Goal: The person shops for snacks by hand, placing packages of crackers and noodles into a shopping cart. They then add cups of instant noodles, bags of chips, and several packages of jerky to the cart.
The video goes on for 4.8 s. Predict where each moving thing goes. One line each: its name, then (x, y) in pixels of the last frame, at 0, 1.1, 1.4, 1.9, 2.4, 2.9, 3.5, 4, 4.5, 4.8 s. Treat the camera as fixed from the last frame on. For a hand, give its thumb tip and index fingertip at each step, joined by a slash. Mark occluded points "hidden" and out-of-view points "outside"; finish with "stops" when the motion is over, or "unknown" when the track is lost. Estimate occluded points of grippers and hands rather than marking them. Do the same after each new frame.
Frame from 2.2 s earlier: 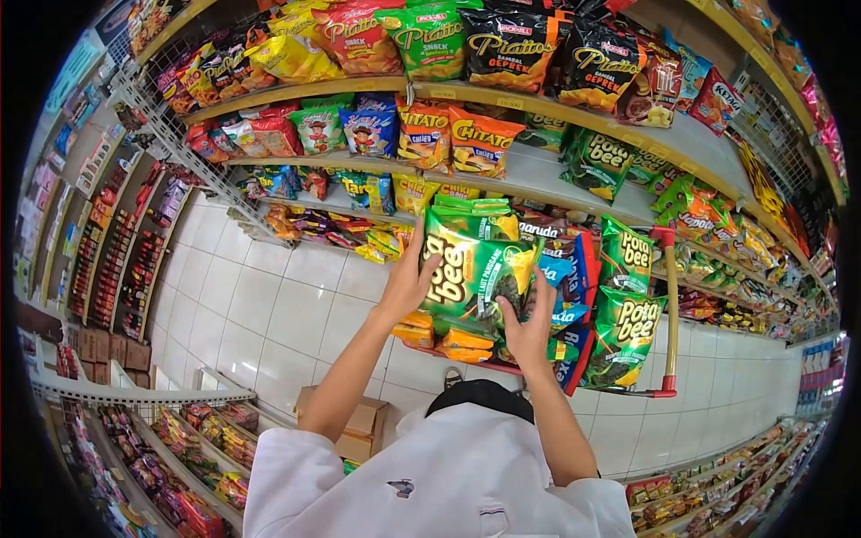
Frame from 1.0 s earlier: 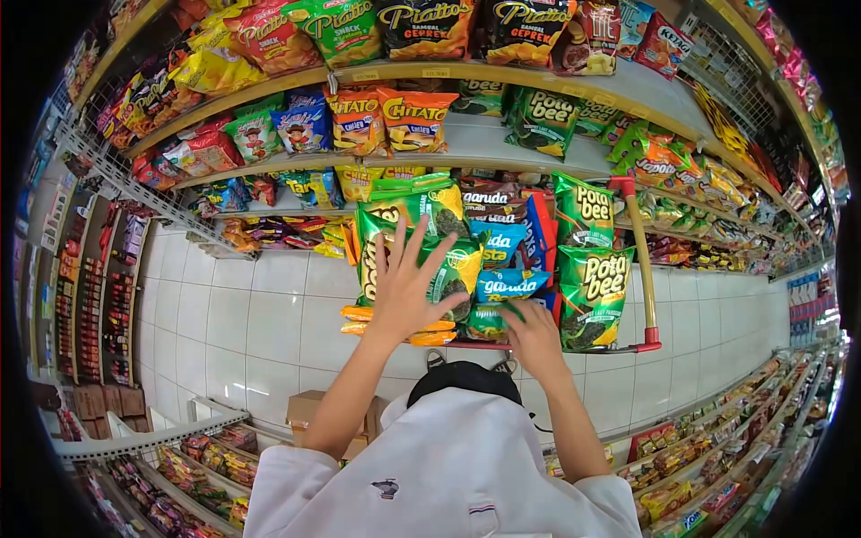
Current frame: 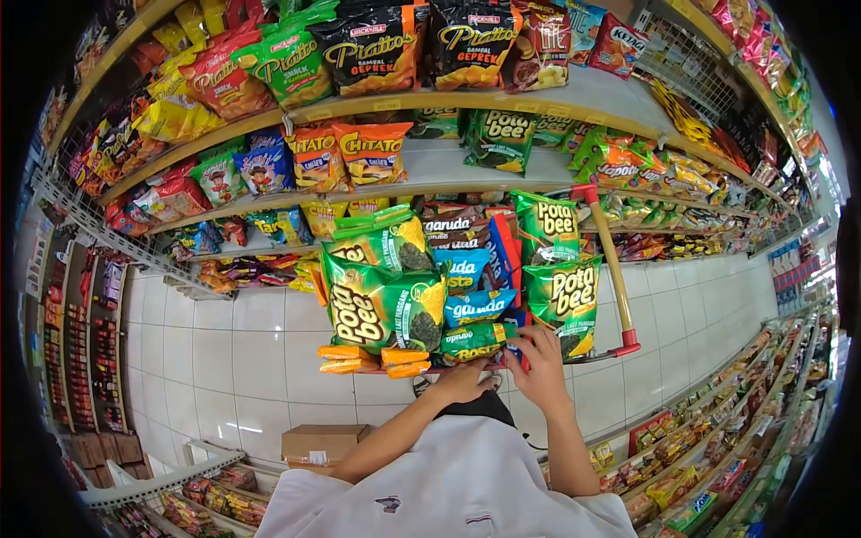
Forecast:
shopping cart with yellow handle: (474, 282) (472, 289) (476, 293) (473, 301) (449, 312) (389, 323) (316, 331) (270, 336) (243, 337) (232, 338)
left hand: (496, 384)/(491, 361) (430, 381)/(432, 381) (434, 372)/(437, 370) (431, 364)/(430, 370) (407, 382)/(411, 389) (357, 391)/(360, 397) (303, 393)/(306, 398) (270, 390)/(275, 395) (296, 428)/(309, 435) (351, 470)/(349, 476)
right hand: (512, 354)/(513, 342) (621, 325)/(632, 317) (623, 321)/(623, 314) (623, 315)/(624, 310) (610, 336)/(608, 335) (563, 352)/(564, 351) (483, 374)/(492, 374) (409, 393)/(426, 376) (380, 378)/(399, 350) (354, 380)/(373, 351)

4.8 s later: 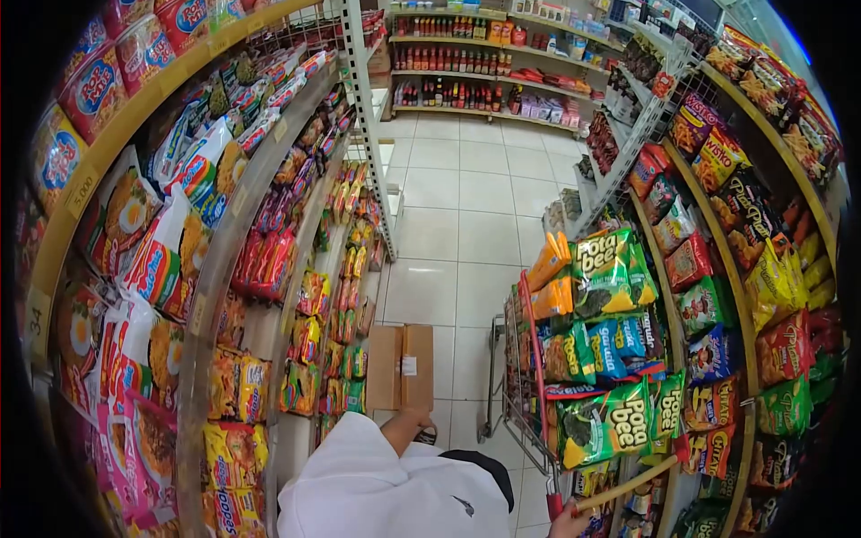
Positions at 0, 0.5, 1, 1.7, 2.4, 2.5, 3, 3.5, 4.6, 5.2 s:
shopping cart with yellow handle: (599, 363) (622, 349) (655, 359) (645, 400) (612, 464) (608, 470) (595, 509) outside outside outside
left hand: (435, 426)/(424, 417) (479, 418)/(473, 418) (625, 477)/(621, 465) (593, 486)/(564, 481) (546, 526)/(519, 512) (540, 532)/(513, 518) outside outside outside outside
right hand: (573, 498)/(587, 502) (592, 482)/(592, 478) (671, 434)/(677, 425) (642, 459)/(646, 451) (603, 519)/(616, 505) (596, 526)/(612, 511) outside outside outside outside

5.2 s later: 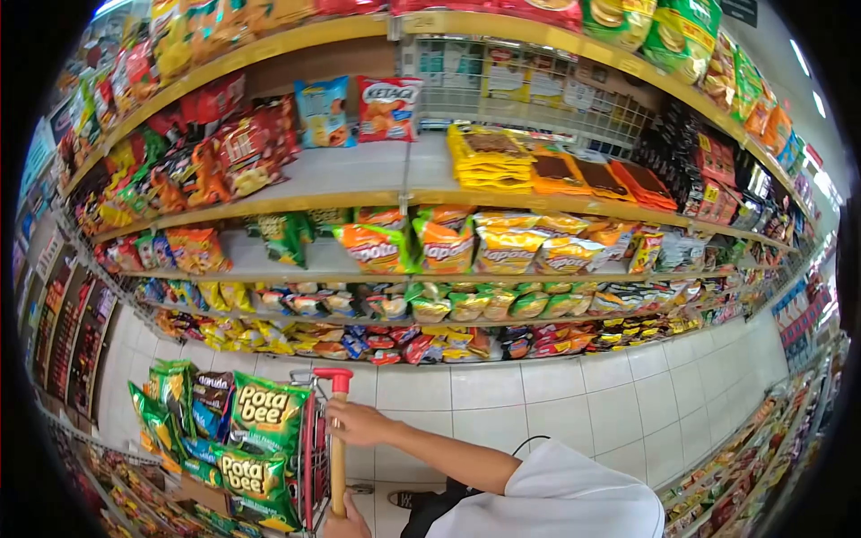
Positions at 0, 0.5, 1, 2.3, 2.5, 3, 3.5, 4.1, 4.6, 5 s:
shopping cart with yellow handle: (242, 437) (308, 443) (379, 457) (515, 413) (533, 400) (553, 385) (546, 374) (540, 368) stops
left hand: (349, 494)/(340, 510) (435, 493)/(418, 512) (526, 481)/(498, 497) (551, 496)/(544, 496) (526, 485)/(510, 486) (529, 457)/(519, 458) (523, 448)/(513, 452) (515, 441)/(506, 446) (505, 448)/(501, 452) (464, 490)/(464, 490)
right hand: (331, 430)/(333, 421) (422, 430)/(417, 423) (498, 427)/(495, 406) (626, 353)/(624, 339) (637, 343)/(636, 330) (650, 321)/(649, 315) (647, 311)/(645, 306) (639, 303)/(640, 299) (569, 190)/(567, 171) (553, 193)/(556, 159)

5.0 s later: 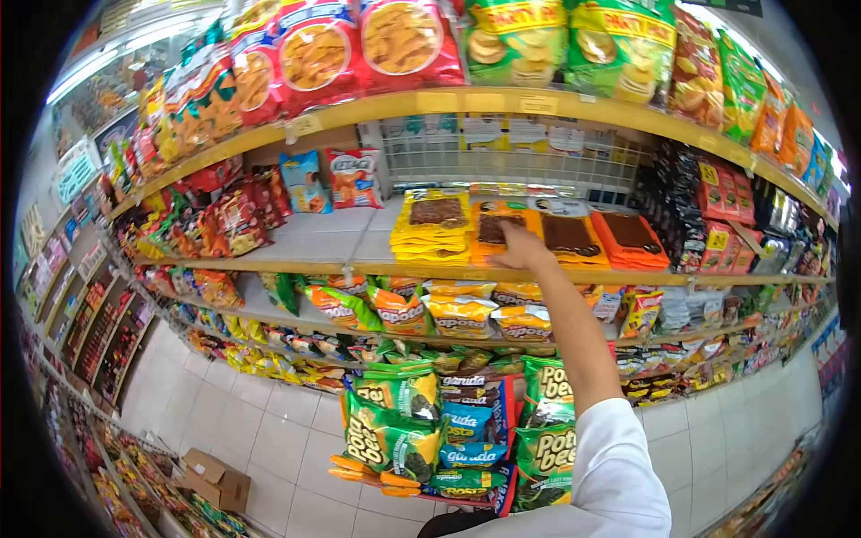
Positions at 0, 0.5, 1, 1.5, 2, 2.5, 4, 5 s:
red-orange jerky package: (628, 234) (628, 234) (629, 233) (629, 241) (650, 238) (584, 397) (465, 500) (462, 501)

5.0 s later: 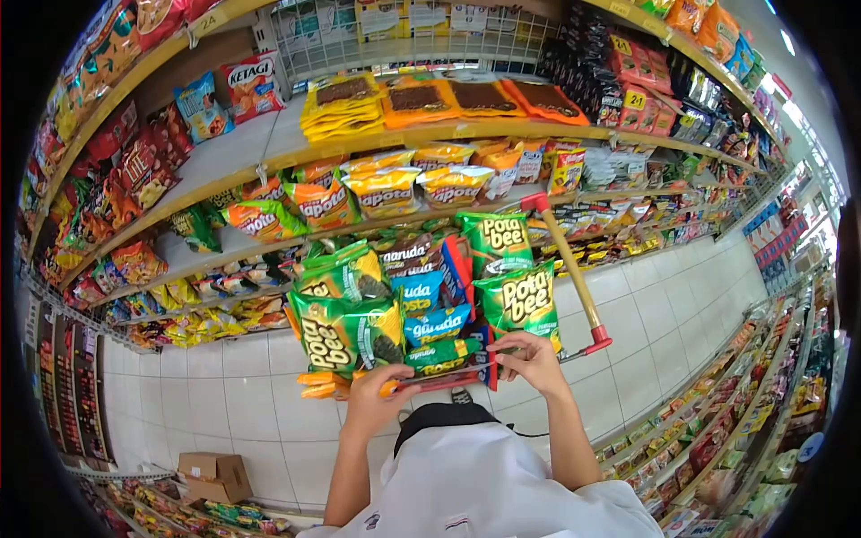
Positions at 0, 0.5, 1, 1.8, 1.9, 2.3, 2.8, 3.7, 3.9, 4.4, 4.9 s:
red-orange jerky package: (545, 98) (545, 98) (549, 98) (553, 151) (525, 176) (431, 260) (448, 326) (438, 376) stops
left hand: (416, 386)/(409, 370) (433, 387)/(427, 374) (439, 399)/(426, 389) (452, 352)/(442, 334) (466, 332)/(444, 304) (420, 305)/(413, 292) (416, 333)/(414, 324) (414, 390)/(413, 378) (413, 393)/(411, 381) (404, 391)/(380, 374) (401, 384)/(380, 359)
right hand: (499, 358)/(498, 347) (561, 199)/(564, 193) (538, 123)/(542, 97) (608, 185)/(606, 176) (583, 217)/(581, 204) (508, 299)/(505, 281) (485, 322)/(484, 314) (470, 371)/(458, 353) (480, 370)/(464, 353) (484, 361)/(480, 356) (500, 365)/(495, 351)

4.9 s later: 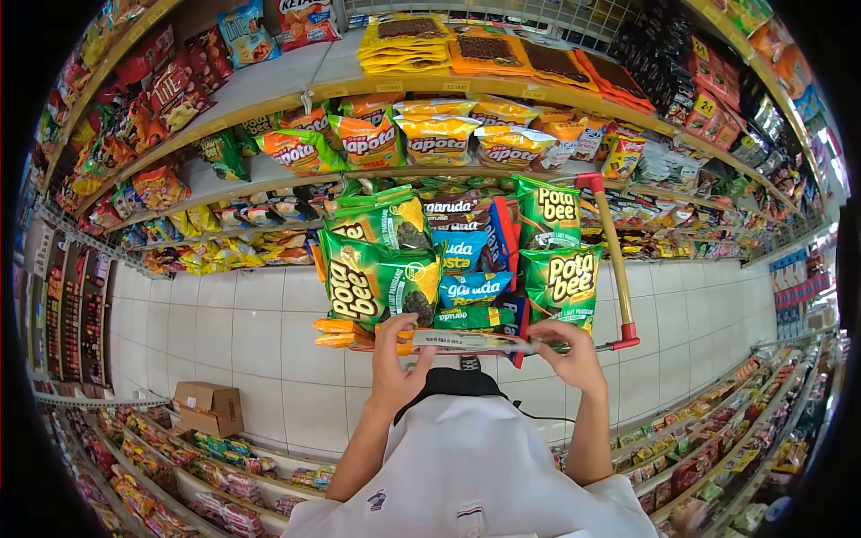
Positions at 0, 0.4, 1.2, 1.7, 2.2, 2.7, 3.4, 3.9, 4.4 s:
shopping cart with yellow handle: (478, 266) (478, 266) (482, 273) (462, 292) (434, 315) (424, 298) (449, 292) (437, 299) (437, 299)
red-orange jerky package: (468, 343) (463, 349) (360, 369) stops
red-orange jerky package: (615, 77) (615, 77) (615, 77) (615, 77) (615, 77) (615, 77) (613, 77) (622, 63) (567, 145)
left hand: (431, 348)/(413, 318) (405, 349)/(393, 330) (659, 322)/(653, 298) (615, 318)/(607, 320) (594, 373)/(572, 381) (589, 353)/(569, 359) (631, 207)/(621, 209) (645, 160)/(638, 157) (577, 154)/(565, 155)
right hand: (536, 345)/(535, 328) (616, 368)/(617, 354) (616, 311)/(614, 313) (612, 380)/(593, 370) (612, 290)/(611, 310) (612, 269)/(619, 278) (623, 95)/(619, 76) (643, 75)/(642, 72) (642, 130)/(629, 117)

